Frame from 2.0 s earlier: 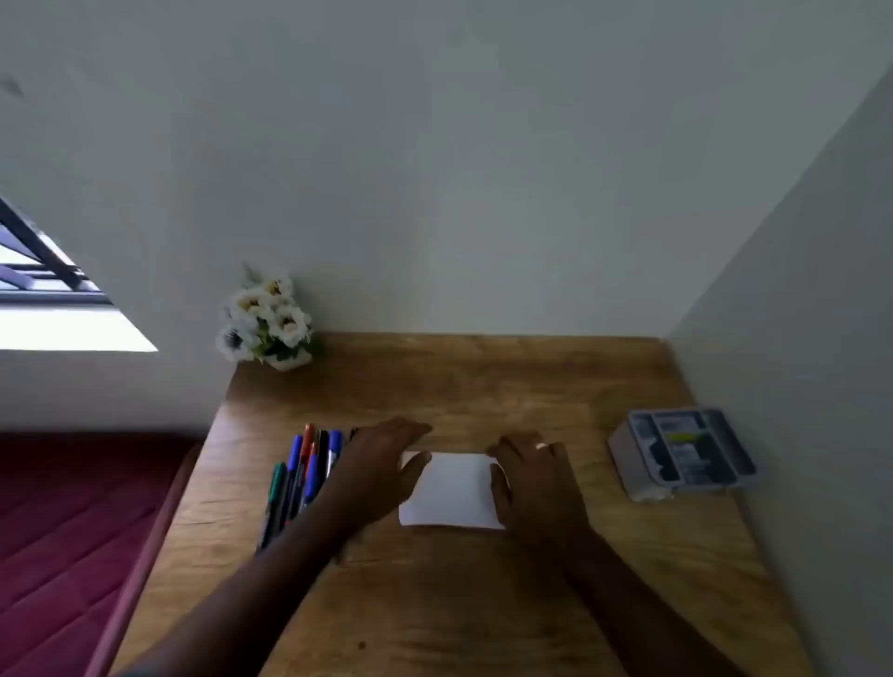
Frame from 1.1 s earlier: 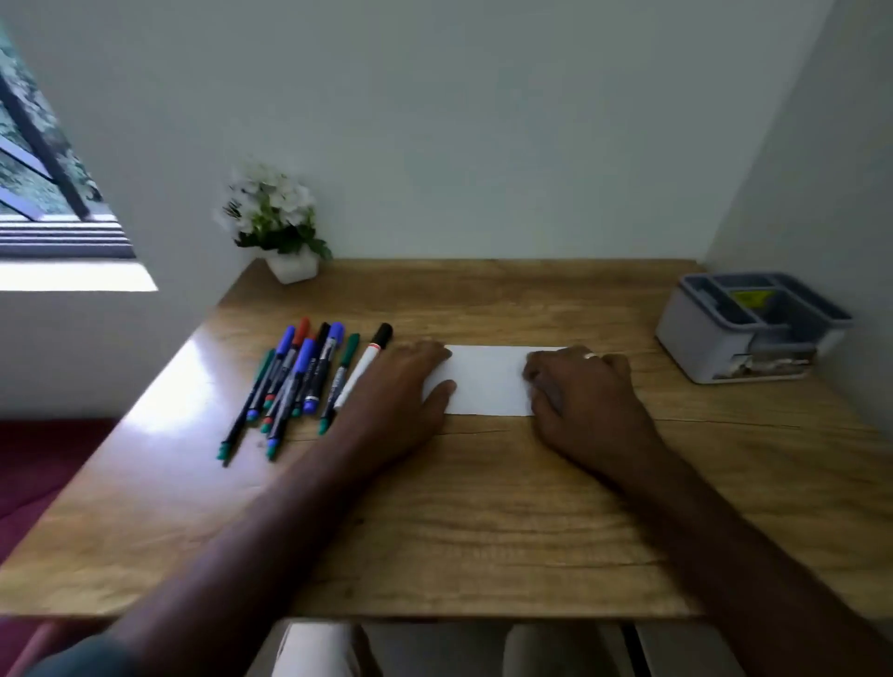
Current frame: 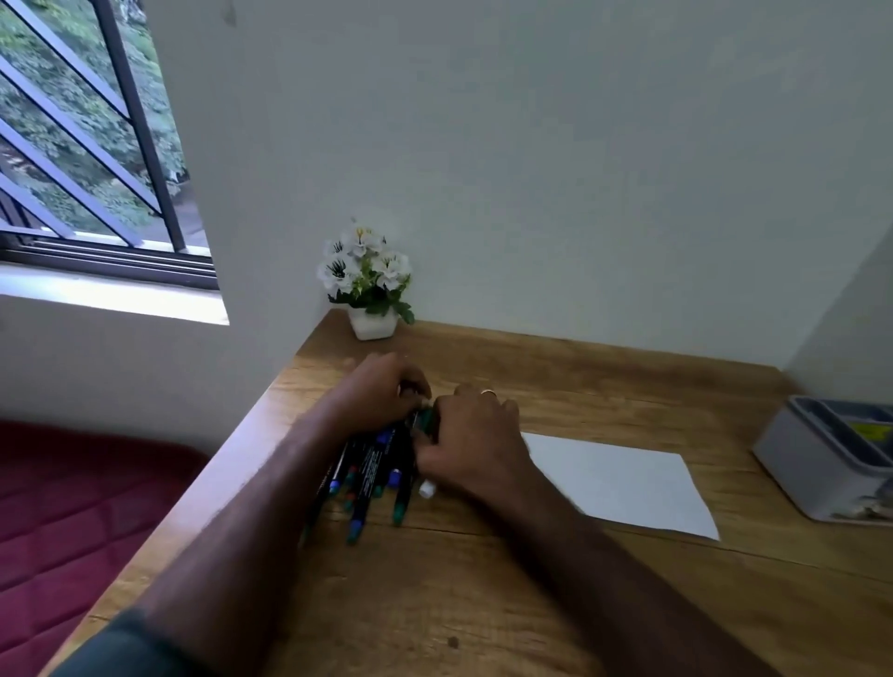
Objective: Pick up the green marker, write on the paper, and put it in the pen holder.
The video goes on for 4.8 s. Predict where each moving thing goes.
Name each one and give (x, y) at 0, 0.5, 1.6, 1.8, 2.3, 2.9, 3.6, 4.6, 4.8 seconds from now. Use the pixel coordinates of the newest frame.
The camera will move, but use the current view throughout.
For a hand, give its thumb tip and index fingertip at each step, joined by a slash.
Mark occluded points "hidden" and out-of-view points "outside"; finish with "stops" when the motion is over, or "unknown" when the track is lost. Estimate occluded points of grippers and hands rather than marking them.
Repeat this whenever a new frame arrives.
white sheet of paper: (607, 482) (607, 482) (607, 482) (607, 482) (613, 480) (603, 504) stops
green marker: (410, 472) (442, 462) (557, 398) (613, 415) (598, 517) (632, 504) (578, 463) (570, 466) (571, 467)
green marker cap: (426, 420) (429, 410) (473, 386) (500, 408) (492, 428) (500, 428) (490, 424) stops
black marker with white barrel: (430, 483) (466, 497) (469, 490) stops
left hand: (422, 395)/(430, 396) (430, 384)/(433, 392) (463, 386)/(471, 382) (489, 402)/(510, 391) (477, 426)/(489, 418) (511, 479)/(519, 465) (500, 458)/(486, 403) stops
right hand: (411, 433)/(435, 428) (416, 421)/(441, 435) (544, 393)/(515, 361) (609, 379)/(579, 358) (542, 508)/(562, 488) (572, 463)/(560, 474) (521, 467)/(531, 483) (511, 463)/(529, 483) (513, 463)/(529, 481)

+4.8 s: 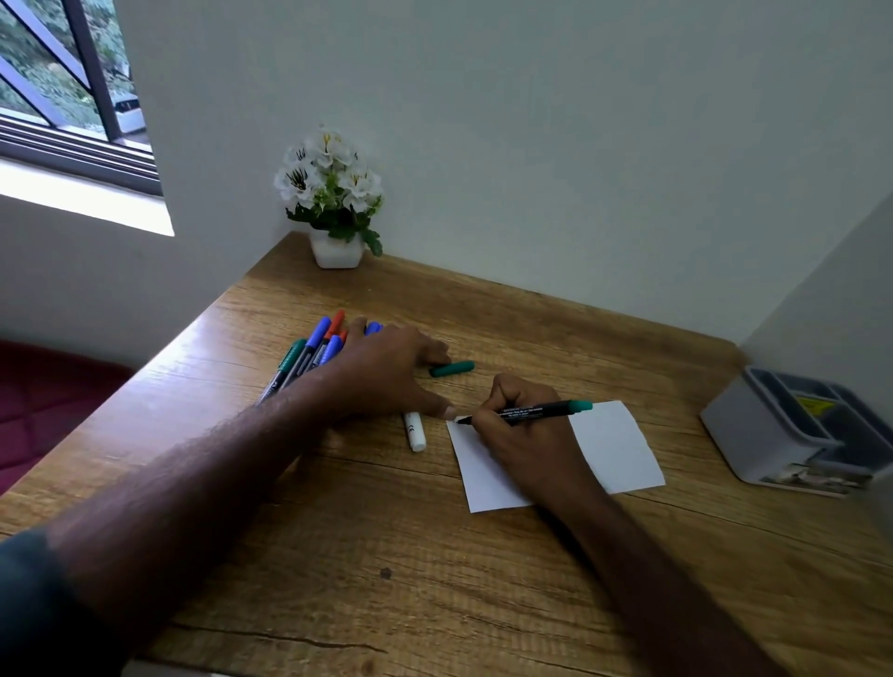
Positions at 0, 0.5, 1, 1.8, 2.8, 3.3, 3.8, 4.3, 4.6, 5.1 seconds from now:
green marker: (527, 413) (527, 413) (532, 411) (534, 409) (536, 409) (540, 408) (545, 406) (562, 395) (561, 387) (596, 386)
green marker cap: (452, 368) (452, 369) (451, 369) (452, 370) (452, 370) (452, 370) (452, 369) (455, 369) (467, 354) (482, 346)
left hand: (456, 402)/(451, 345) (454, 403)/(451, 348) (456, 403)/(451, 347) (456, 405)/(450, 347) (454, 403)/(451, 348) (455, 403)/(452, 349) (454, 404)/(451, 349) (455, 374)/(451, 355) (452, 344)/(460, 341) (462, 345)/(482, 337)
right hand: (469, 405)/(484, 424) (470, 404)/(484, 422) (473, 401)/(489, 421) (475, 403)/(489, 419) (481, 402)/(492, 417) (487, 400)/(499, 417) (490, 397)/(500, 414) (505, 378)/(511, 397) (526, 372)/(524, 375) (566, 357)/(557, 370)

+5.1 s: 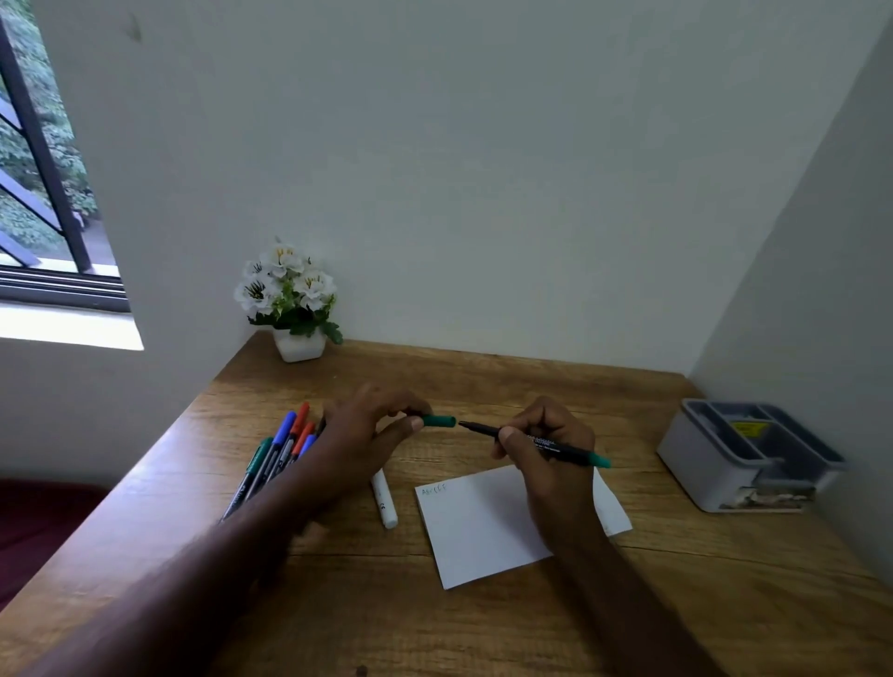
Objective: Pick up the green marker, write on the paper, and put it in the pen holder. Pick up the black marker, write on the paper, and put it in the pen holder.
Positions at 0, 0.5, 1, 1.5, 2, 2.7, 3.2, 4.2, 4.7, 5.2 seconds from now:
green marker: (537, 445) (518, 444) (515, 440) (551, 393) (711, 403) (713, 393) (708, 396) stops
green marker cap: (437, 420) (453, 437) (456, 441) (509, 424) (613, 401) (741, 373) (734, 374) (720, 375) stops
black marker with white barrel: (381, 493) (381, 493) (381, 493) (381, 493) (381, 493) (381, 493) (381, 493) (379, 452) (500, 441) (543, 442)
black marker cap: hidden hidden hidden hidden (369, 433) (369, 433) (369, 433) (346, 422) (427, 439) (469, 443)
left hand: (419, 421)/(435, 412) (432, 434)/(450, 433) (433, 437)/(445, 442) (466, 430)/(471, 428) (627, 422)/(623, 421) (663, 418)/(657, 415) (641, 404)/(638, 402) (348, 440)/(362, 417) (454, 451)/(466, 453) (491, 452)/(491, 480)
right hand: (507, 423)/(501, 435) (475, 437)/(476, 439) (476, 433)/(479, 441) (527, 406)/(512, 397) (758, 404)/(755, 394) (728, 399)/(727, 371) (736, 376)/(738, 346) (381, 451)/(386, 447) (458, 423)/(463, 447) (509, 409)/(511, 441)

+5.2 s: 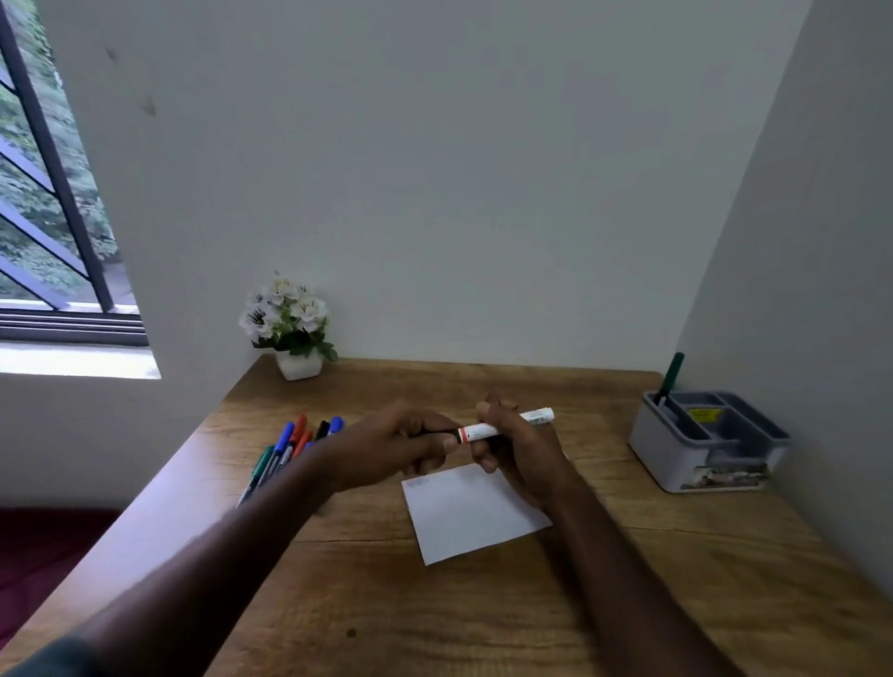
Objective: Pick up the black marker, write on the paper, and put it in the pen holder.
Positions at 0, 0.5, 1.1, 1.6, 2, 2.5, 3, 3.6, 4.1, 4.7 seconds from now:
black marker with white barrel: (495, 427) (497, 422) (478, 451) (470, 451) (467, 455) (468, 452) (471, 451) (472, 450) (476, 448) (480, 447)
black marker cap: (445, 438) (415, 423) (419, 455) stops
left hand: (458, 441)/(457, 464) (431, 440)/(440, 425) (430, 469)/(438, 432) (422, 481)/(437, 427) stops
right hand: (477, 406)/(477, 432) (495, 391)/(466, 417) (454, 466)/(457, 473) (444, 464)/(449, 473) (442, 469)/(450, 477) (446, 464)/(452, 474) (447, 464)/(456, 475) (450, 464)/(459, 474) (453, 461)/(460, 471) (457, 459)/(466, 471)

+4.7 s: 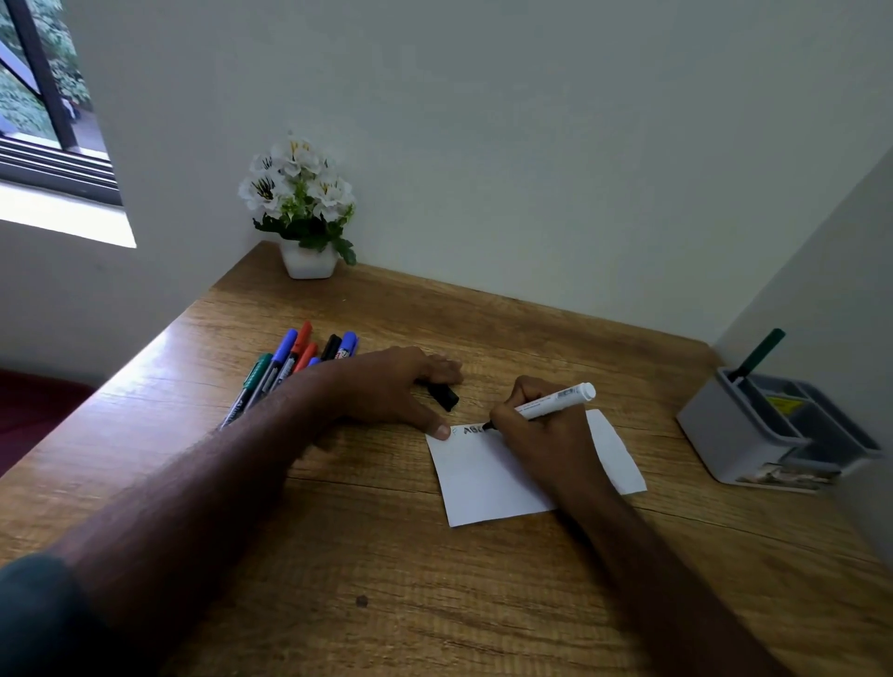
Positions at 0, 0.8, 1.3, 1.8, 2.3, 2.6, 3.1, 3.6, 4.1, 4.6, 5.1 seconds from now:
black marker with white barrel: (543, 406) (551, 407) (550, 408) (555, 404) (556, 402) (562, 402) (562, 399) (568, 389) (552, 392) (550, 389) (564, 374)
black marker cap: (442, 395) (443, 396) (443, 396) (443, 396) (442, 395) (442, 395) (443, 390) (474, 370) (490, 383) (490, 387) (510, 375)
left hand: (449, 426)/(469, 367) (449, 427)/(468, 366) (450, 428)/(467, 367) (450, 428)/(467, 365) (450, 428)/(468, 366) (450, 428)/(467, 365) (447, 390)/(459, 379) (468, 373)/(488, 363) (479, 385)/(494, 375) (481, 390)/(490, 387) (502, 379)/(508, 378)
right hand: (494, 409)/(503, 424) (505, 410)/(516, 426) (504, 411)/(517, 428) (509, 408)/(523, 425) (511, 406)/(523, 423) (517, 402)/(530, 421) (531, 385)/(534, 403) (537, 373)/(550, 398) (529, 384)/(534, 392) (527, 379)/(534, 397) (507, 386)/(513, 373)

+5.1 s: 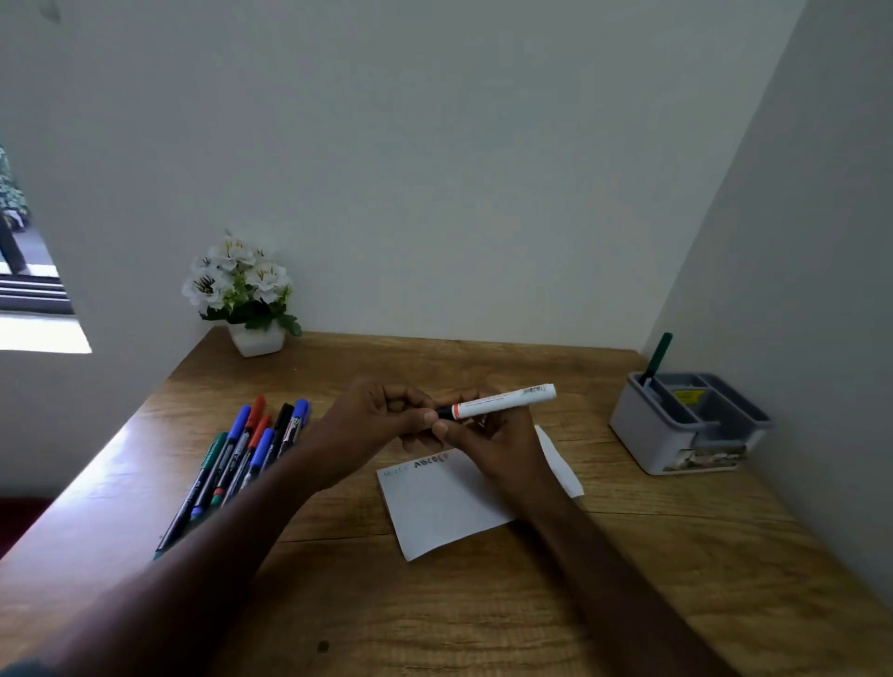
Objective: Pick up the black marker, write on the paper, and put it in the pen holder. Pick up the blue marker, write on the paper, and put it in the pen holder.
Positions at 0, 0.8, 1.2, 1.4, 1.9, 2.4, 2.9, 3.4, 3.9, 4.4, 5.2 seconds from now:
black marker with white barrel: (493, 403) (715, 367) (663, 385) (648, 386) (643, 374) stops
black marker cap: (442, 413) (785, 358) (697, 360) (668, 358) (645, 356) stops
thick blue marker: (290, 436) (290, 436) (290, 436) (290, 436) (290, 436) (290, 436) (302, 436) (394, 400) (454, 416) (508, 383) (506, 422)
blue marker cap: (300, 409) (300, 409) (300, 409) (300, 409) (300, 409) (300, 409) (311, 407) (374, 393) (431, 406) (428, 421) (426, 429)
left hand: (432, 418)/(439, 416) (605, 397)/(591, 418) (635, 403)/(619, 417) (626, 401)/(611, 414) (538, 394)/(521, 413) (274, 416)/(262, 434) (263, 440)/(259, 442) (337, 398)/(346, 380) (422, 403)/(426, 409) (422, 421)/(430, 411) (435, 461)/(437, 407)
right hand: (437, 423)/(443, 411) (737, 364)/(753, 362) (673, 381)/(687, 377) (652, 375)/(677, 361) (586, 376)/(585, 367) (307, 451)/(313, 456) (292, 444)/(308, 423) (374, 400)/(382, 396) (427, 410)/(434, 405) (505, 382)/(476, 357) (462, 419)/(467, 429)

